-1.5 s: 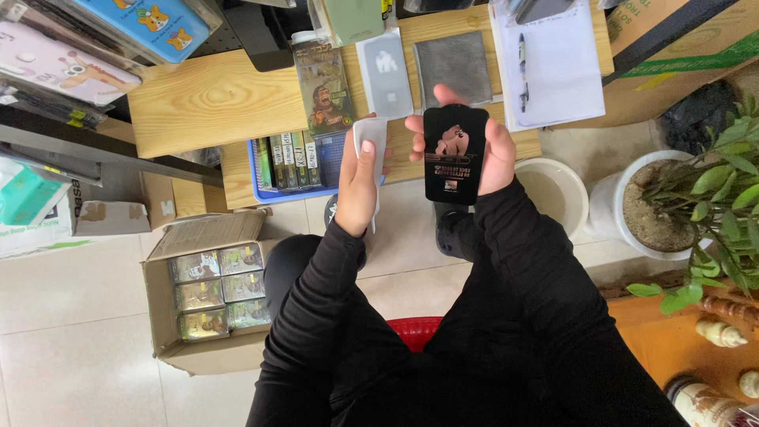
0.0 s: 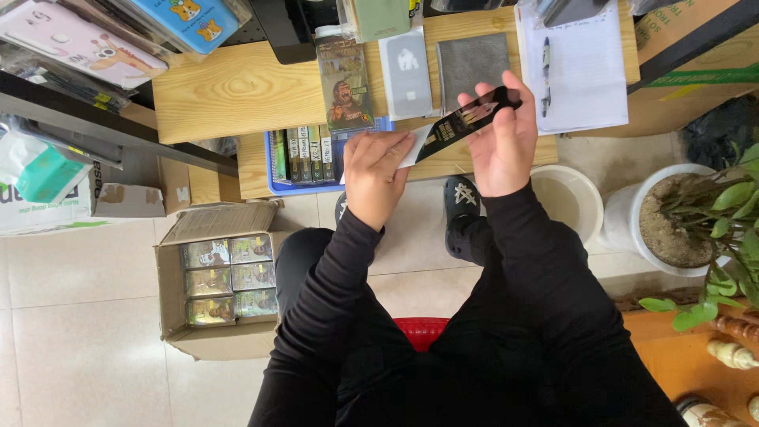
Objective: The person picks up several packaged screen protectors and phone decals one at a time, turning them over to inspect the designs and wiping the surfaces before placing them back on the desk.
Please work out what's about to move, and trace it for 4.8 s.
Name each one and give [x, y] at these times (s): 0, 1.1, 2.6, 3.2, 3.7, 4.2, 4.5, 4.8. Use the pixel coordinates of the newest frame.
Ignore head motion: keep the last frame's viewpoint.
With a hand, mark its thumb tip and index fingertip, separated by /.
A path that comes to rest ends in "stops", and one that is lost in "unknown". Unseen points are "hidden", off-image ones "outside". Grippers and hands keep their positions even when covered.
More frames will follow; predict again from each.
black gorilla-print screen protector: [465, 122] [403, 160] [415, 139] [408, 130] [409, 131] [420, 135] [418, 138] [410, 131]
translucent white sleeve: [397, 149] [402, 171] [415, 138] [408, 130] [409, 131] [420, 134] [418, 136] [410, 131]
left hand: [406, 156]/[414, 142] [412, 157]/[408, 158] [408, 148]/[373, 132] [382, 136]/[374, 129] [372, 134]/[377, 128] [421, 154]/[385, 141] [412, 150]/[382, 147] [386, 138]/[377, 134]
right hand: [507, 118]/[506, 83] [426, 152]/[419, 131] [420, 146]/[451, 145] [441, 132]/[444, 131] [438, 134]/[444, 123] [426, 147]/[458, 137] [423, 147]/[455, 143] [436, 136]/[448, 134]

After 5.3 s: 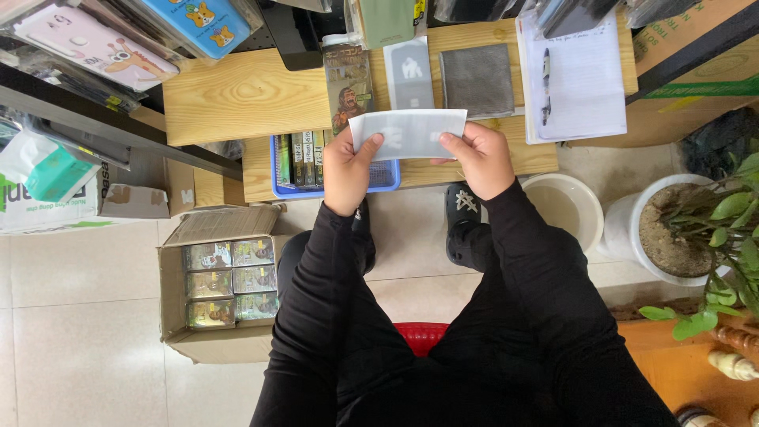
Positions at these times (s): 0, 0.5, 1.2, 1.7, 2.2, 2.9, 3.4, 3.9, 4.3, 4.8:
black gorilla-print screen protector: [408, 134] [386, 124] [350, 91] stops
translucent white sleeve: [408, 134] [386, 124] [350, 91] stops
black gorilla-print screen protector: [409, 78] [409, 78] [409, 78] [409, 78] [409, 78] [410, 106] [373, 156] [389, 148] [391, 151] [467, 172]
translucent white sleeve: [409, 78] [409, 78] [409, 78] [409, 78] [409, 78] [410, 106] [373, 156] [390, 162] [389, 174] [449, 208]
left hand: [377, 138]/[379, 134] [379, 137]/[366, 125] [331, 116]/[336, 104] [364, 123]/[343, 110] [379, 151]/[352, 111] [382, 132]/[357, 120] [331, 135]/[411, 131] [356, 134]/[429, 142] [362, 140]/[426, 156] [442, 177]/[485, 209]
right hand: [442, 143]/[436, 143] [411, 159]/[406, 146] [403, 178]/[401, 167] [408, 177]/[409, 167] [420, 119]/[444, 127] [427, 139]/[430, 149] [391, 195]/[397, 204] [398, 196]/[401, 201] [450, 155]/[439, 152] [494, 135]/[494, 139]

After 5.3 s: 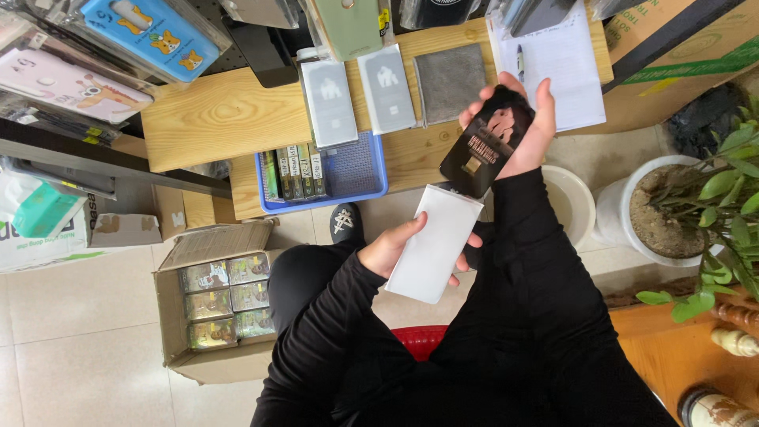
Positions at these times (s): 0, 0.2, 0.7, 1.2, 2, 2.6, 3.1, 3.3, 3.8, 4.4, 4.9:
black gorilla-print screen protector: [487, 141] [467, 160] [410, 209] [392, 196] [337, 173] [390, 199] [354, 176] [370, 187] [395, 206] [387, 195] [384, 188]
translucent white sleeve: [434, 243] [427, 240] [405, 264] [367, 206] [313, 191] [363, 207] [331, 194] [345, 197] [377, 198] [362, 200] [359, 201]
left hand: [423, 221]/[475, 229] [412, 202]/[473, 217] [379, 174]/[443, 198] [360, 167]/[409, 174] [302, 155]/[350, 144] [366, 176]/[408, 174] [321, 153]/[380, 152] [332, 156]/[387, 152] [378, 182]/[416, 190] [361, 177]/[402, 175] [361, 166]/[395, 166]
right hand: [546, 87]/[503, 85] [519, 99]/[468, 100] [450, 148]/[412, 129] [406, 200]/[391, 143] [363, 285]/[332, 249] [422, 195]/[406, 135] [368, 279]/[335, 242] [377, 256]/[347, 219] [408, 208]/[387, 153] [404, 195]/[396, 136] [412, 190]/[400, 132]

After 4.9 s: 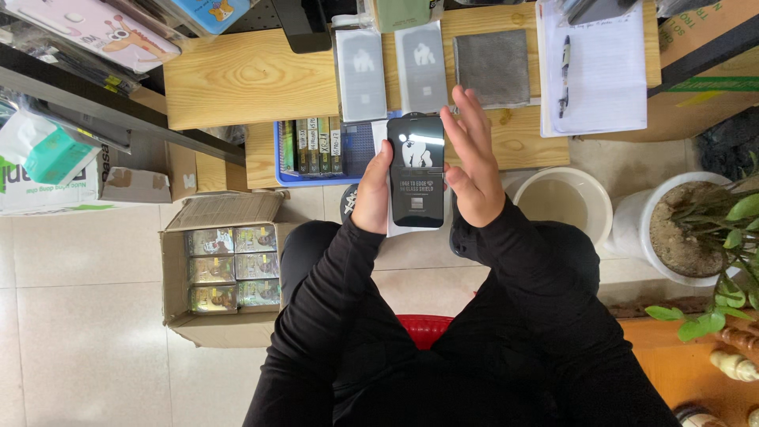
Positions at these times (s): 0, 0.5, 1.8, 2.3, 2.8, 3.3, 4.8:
black gorilla-print screen protector: [416, 171] [374, 149] [366, 144] [353, 143] [373, 146] [410, 169] [479, 136]
translucent white sleeve: [389, 181] [356, 175] [357, 178] [348, 181] [358, 171] [390, 173] [389, 162]
left hand: [395, 145]/[431, 149] [336, 131]/[387, 117] [320, 126]/[347, 95] [306, 123]/[349, 98] [340, 131]/[342, 96] [392, 145]/[400, 110] [391, 161]/[396, 132]
right hand: [449, 175]/[442, 113] [423, 201]/[400, 155] [403, 239]/[381, 200] [418, 230]/[399, 187] [408, 252]/[382, 212] [425, 222]/[400, 182] [518, 140]/[466, 122]

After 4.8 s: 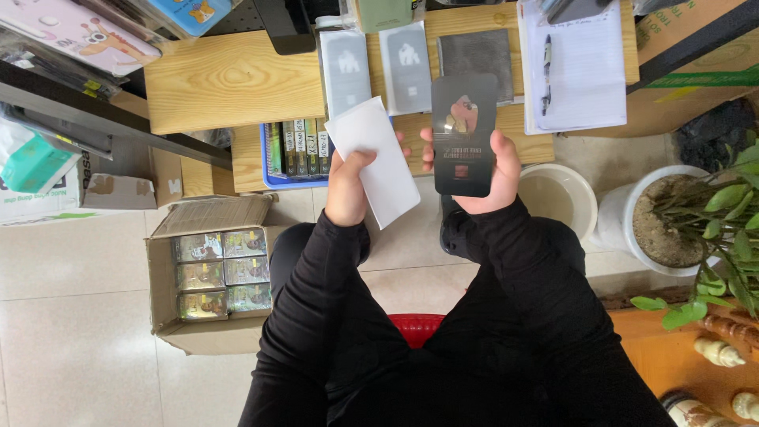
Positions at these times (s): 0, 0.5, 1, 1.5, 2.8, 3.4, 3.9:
black gorilla-print screen protector: [464, 135] [458, 151] [454, 141] [448, 142] [478, 123] [419, 145] [403, 164]
translucent white sleeve: [376, 163] [381, 162] [391, 156] [394, 158] [413, 153] [412, 158] [403, 162]
left hand: [378, 161]/[382, 132] [387, 158]/[391, 143] [396, 156]/[400, 161] [393, 156]/[392, 159] [406, 164]/[410, 153] [422, 167]/[413, 168] [411, 156]/[400, 144]
right hand: [502, 139]/[450, 122] [496, 162]/[450, 137] [490, 145]/[447, 121] [471, 152]/[441, 119] [445, 149]/[512, 95] [425, 163]/[438, 136] [422, 160]/[441, 126]

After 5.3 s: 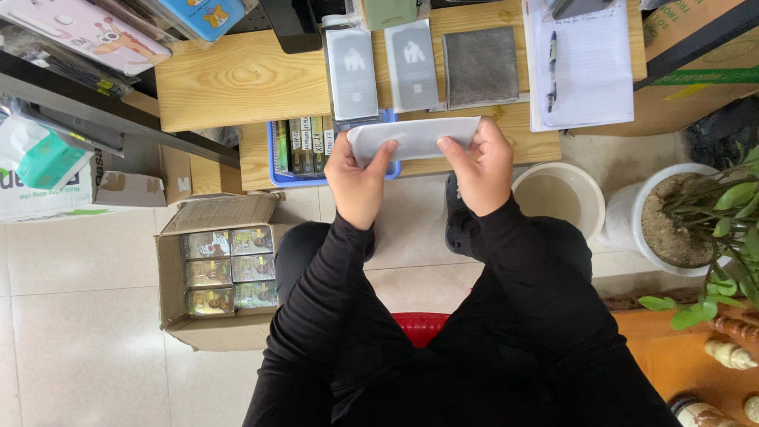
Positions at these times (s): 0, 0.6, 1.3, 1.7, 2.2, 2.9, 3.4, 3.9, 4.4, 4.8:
black gorilla-print screen protector: [414, 139] [413, 131] [418, 132] [421, 137] [413, 131] [412, 110] [367, 87] [350, 71] stops
translucent white sleeve: [414, 139] [413, 131] [418, 131] [421, 135] [413, 131] [412, 110] [367, 87] [350, 71] stops
left hand: [392, 148]/[371, 142] [378, 140]/[371, 127] [416, 149]/[377, 125] [416, 151]/[379, 137] [392, 139]/[376, 133] [372, 132]/[349, 114] [355, 111]/[340, 95] [348, 101]/[340, 88] [380, 117]/[351, 93] [408, 116]/[392, 115]
right hand: [440, 144]/[456, 142] [451, 134]/[460, 122] [425, 144]/[446, 135] [421, 147]/[453, 139] [437, 136]/[448, 131] [450, 132]/[447, 126] [417, 154]/[413, 143] [416, 164]/[421, 161] [413, 165]/[416, 159] [434, 144]/[436, 143]

